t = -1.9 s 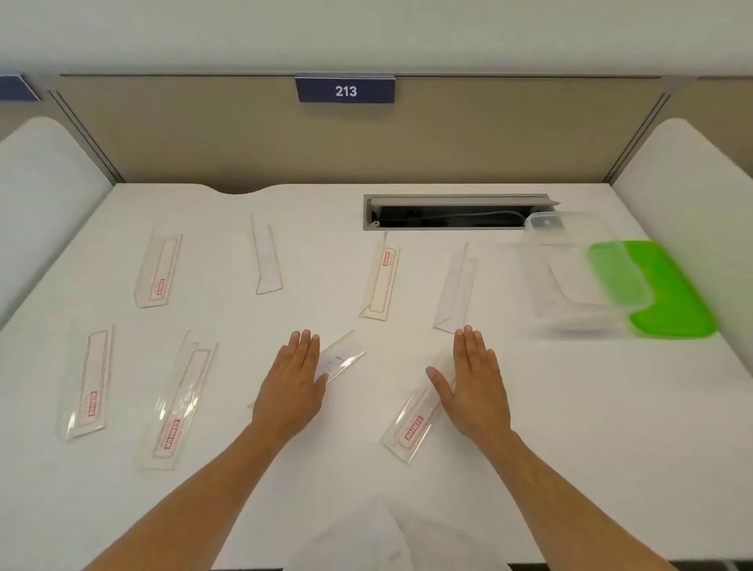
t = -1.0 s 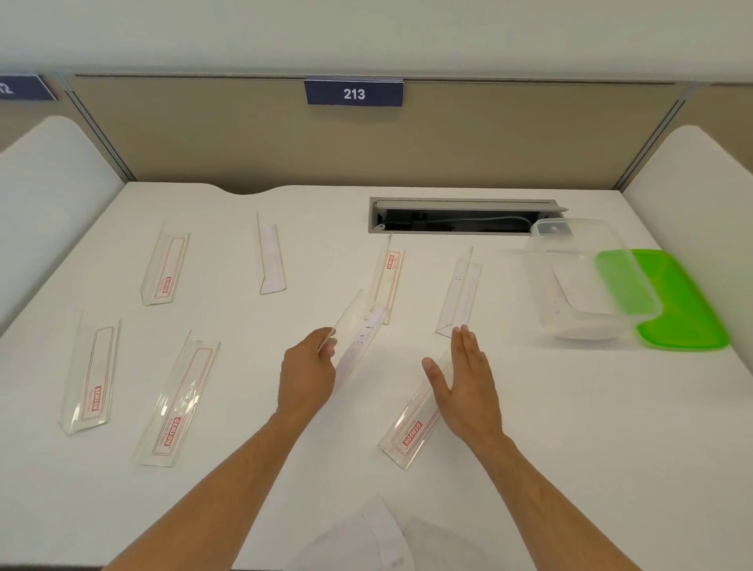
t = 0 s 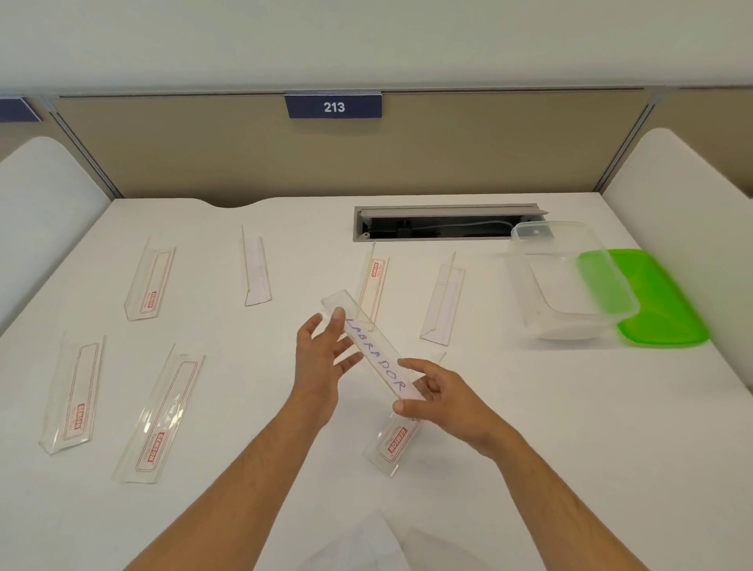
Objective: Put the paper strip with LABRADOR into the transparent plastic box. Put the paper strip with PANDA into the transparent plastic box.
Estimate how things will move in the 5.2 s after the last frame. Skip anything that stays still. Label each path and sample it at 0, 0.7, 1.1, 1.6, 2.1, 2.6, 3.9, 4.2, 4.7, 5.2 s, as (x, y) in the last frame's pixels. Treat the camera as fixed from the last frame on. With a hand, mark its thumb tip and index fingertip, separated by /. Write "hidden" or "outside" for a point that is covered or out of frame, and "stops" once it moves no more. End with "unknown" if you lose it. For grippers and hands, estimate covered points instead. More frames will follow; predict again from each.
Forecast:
LABRADOR paper strip in clear holder: (376, 354) (395, 365) (411, 368) (418, 365) (439, 366) (487, 345) (556, 277) (540, 280) (535, 285) (543, 283)
left hand: (341, 310)/(331, 316) (352, 367)/(340, 346) (364, 371)/(356, 354) (374, 361)/(363, 348) (394, 356)/(388, 344) (435, 327)/(432, 308) (541, 286)/(525, 273) (541, 288)/(520, 266) (545, 287)/(522, 266) (495, 306)/(487, 298)
right hand: (392, 405)/(396, 361) (438, 389)/(453, 340) (456, 393)/(468, 344) (468, 376)/(476, 348) (494, 377)/(497, 359) (544, 368)/(548, 351) (570, 287)/(591, 289) (547, 303)/(574, 299) (549, 307)/(567, 302) (565, 274)/(572, 272)

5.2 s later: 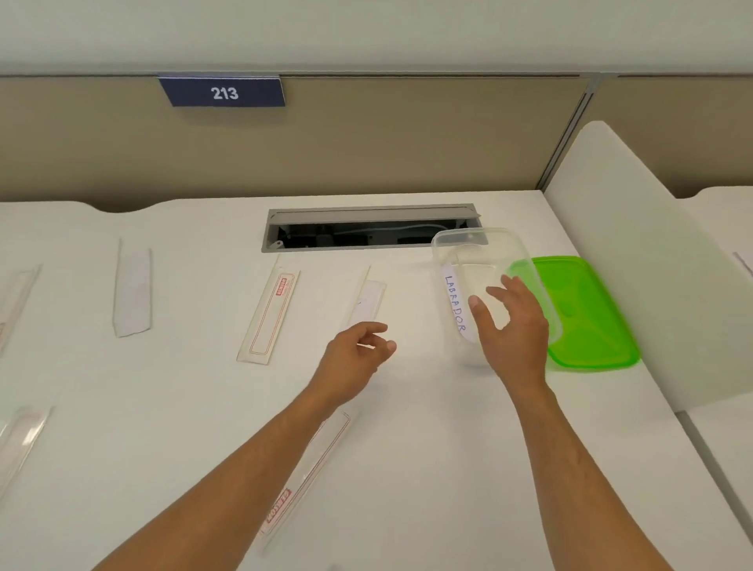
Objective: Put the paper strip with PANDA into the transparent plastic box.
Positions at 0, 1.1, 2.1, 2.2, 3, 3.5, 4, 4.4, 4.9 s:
PANDA paper strip in clear holder: (304, 473) (305, 448) (340, 424) (346, 422) (374, 446) (389, 450) (415, 455) (486, 449) (554, 392)
left hand: (393, 340)/(388, 328) (292, 430)/(297, 428) (272, 398)/(310, 388) (279, 400)/(302, 398) (316, 473)/(315, 442) (330, 469)/(332, 440) (359, 457)/(361, 435) (404, 425)/(416, 410) (436, 421)/(426, 379)
right hand: (474, 300)/(485, 294) (379, 440)/(404, 402) (362, 496)/(366, 457) (376, 487)/(380, 445) (417, 476)/(423, 438) (436, 462)/(435, 440) (475, 471)/(462, 448) (559, 489)/(540, 460) (623, 435)/(626, 434)

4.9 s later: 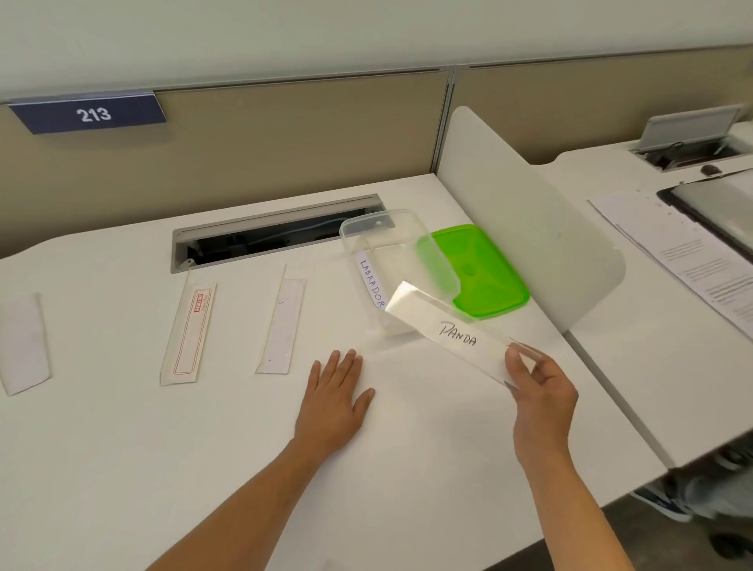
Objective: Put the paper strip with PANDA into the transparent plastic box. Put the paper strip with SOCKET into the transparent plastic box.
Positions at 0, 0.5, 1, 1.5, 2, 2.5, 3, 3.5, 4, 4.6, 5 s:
PANDA paper strip in clear holder: (456, 333) (428, 252) (400, 270) (399, 275) stops
SOCKET paper strip in clear holder: (281, 325) (281, 325) (281, 325) (281, 325) (281, 325) (281, 325) (281, 325) (262, 333) (242, 344) (250, 380) (267, 424)
left hand: (369, 388)/(357, 355) (369, 386)/(356, 354) (369, 386)/(355, 352) (368, 385)/(355, 351) (368, 385)/(354, 352) (342, 383)/(335, 356) (272, 352)/(246, 332) (234, 373)/(246, 371) (250, 405)/(254, 405) (201, 424)/(230, 431) (163, 419)/(181, 409)
right hand: (509, 351)/(511, 350) (450, 250)/(462, 257) (419, 283)/(431, 275) (405, 292)/(421, 276) (406, 273)/(418, 259) (361, 344)/(365, 328) (337, 396)/(356, 372) (339, 395)/(356, 370) (284, 389)/(278, 397) (252, 449)/(259, 408) (302, 482)/(291, 435)

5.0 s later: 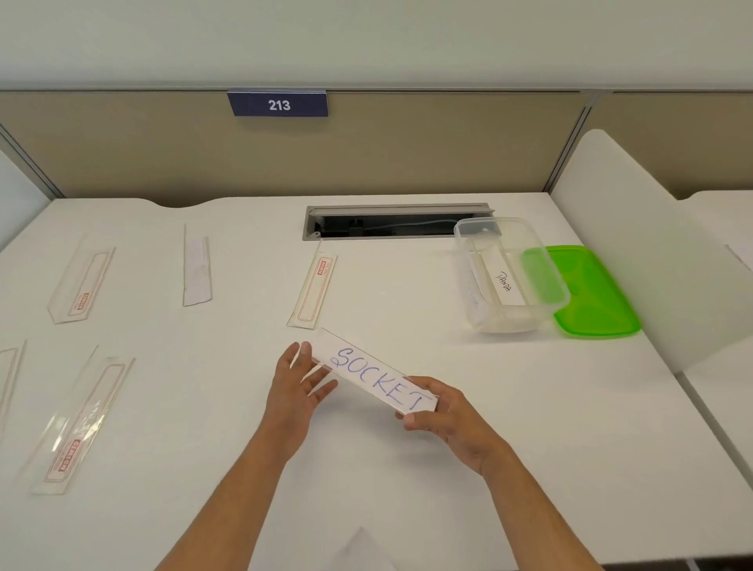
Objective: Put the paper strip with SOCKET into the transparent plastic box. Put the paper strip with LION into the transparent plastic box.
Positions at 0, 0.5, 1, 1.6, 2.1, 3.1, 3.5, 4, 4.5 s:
SOCKET paper strip in clear holder: (374, 374) (393, 388) (395, 389) (402, 383) (421, 375) (516, 258) (490, 269) (481, 273) (479, 272)
left hand: (310, 342)/(311, 343) (333, 389)/(337, 371) (342, 392)/(340, 374) (352, 383)/(348, 369) (369, 374)/(367, 353) (395, 356)/(393, 334) stops
right hand: (404, 425)/(397, 386) (432, 406)/(432, 382) (459, 372)/(440, 370) (465, 375)/(444, 368) (477, 366)/(463, 367) (553, 259)/(553, 265) (508, 271)/(519, 276) (492, 293)/(510, 289) (478, 270)/(488, 270)

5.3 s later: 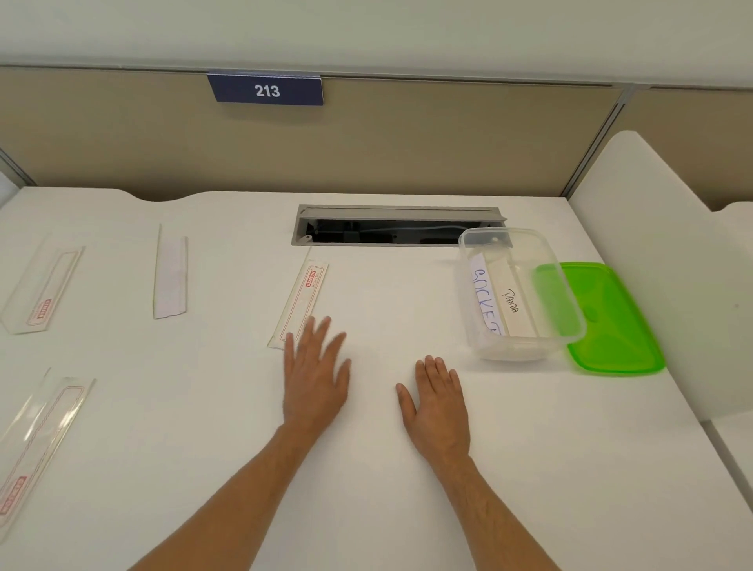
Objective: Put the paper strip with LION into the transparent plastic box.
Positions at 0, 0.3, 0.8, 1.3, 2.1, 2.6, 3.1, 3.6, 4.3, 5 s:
LION paper strip in clear holder: (299, 303) (301, 306) (312, 323) (373, 365) (394, 388) (373, 346) (350, 347) (355, 360) (384, 383) (401, 385)
left hand: (345, 359)/(339, 334) (282, 330)/(273, 313) (258, 341)/(266, 332) (294, 371)/(309, 353) (338, 398)/(346, 382) (344, 361)/(353, 358) (362, 371)/(361, 360) (296, 342)/(326, 338) (316, 390)/(321, 366) (338, 390)/(343, 363)
right hand: (403, 387)/(422, 370) (404, 386)/(423, 371) (403, 383)/(421, 364) (442, 345)/(417, 352) (430, 387)/(434, 361) (463, 362)/(437, 349) (375, 402)/(372, 394) (396, 402)/(397, 384) (439, 386)/(436, 372) (459, 386)/(456, 370)

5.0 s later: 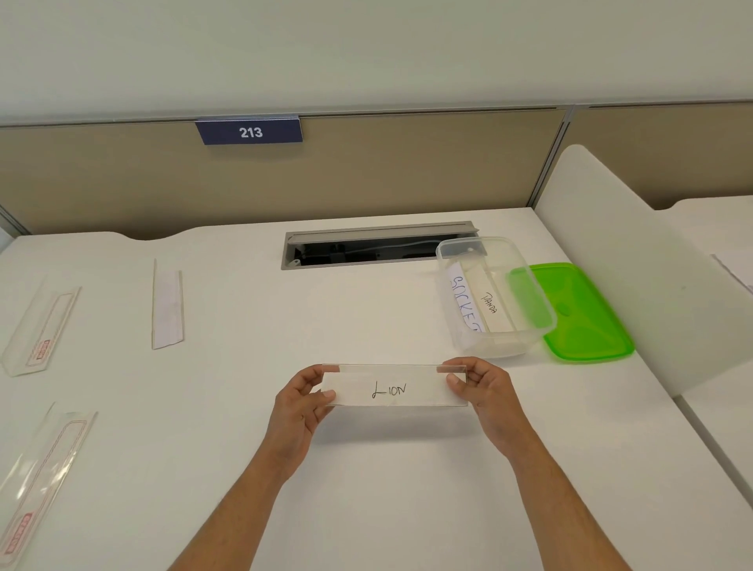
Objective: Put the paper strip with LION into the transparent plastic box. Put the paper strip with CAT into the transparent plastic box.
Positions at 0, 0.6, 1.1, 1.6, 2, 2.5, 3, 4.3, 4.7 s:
LION paper strip in clear holder: (393, 386) (443, 323) (504, 275) (498, 290) (492, 296) stops
red-printed paper strip in clear holder: (35, 483) (35, 483) (35, 483) (35, 483) (35, 483) (35, 483) (35, 483) outside outside
left hand: (334, 395)/(337, 371) (354, 378)/(353, 370) (366, 389)/(356, 362) (366, 388)/(356, 363) (366, 388)/(356, 361) (366, 390)/(357, 365) (290, 423)/(291, 398) (2, 495)/(16, 449) (49, 446)/(55, 429)
right hand: (445, 380)/(442, 366) (502, 334)/(507, 320) (531, 278)/(544, 278) (514, 298)/(532, 298) (515, 319)/(527, 308) (499, 297)/(515, 290) (343, 364)/(361, 339) (220, 449)/(256, 408) (132, 475)/(144, 466)

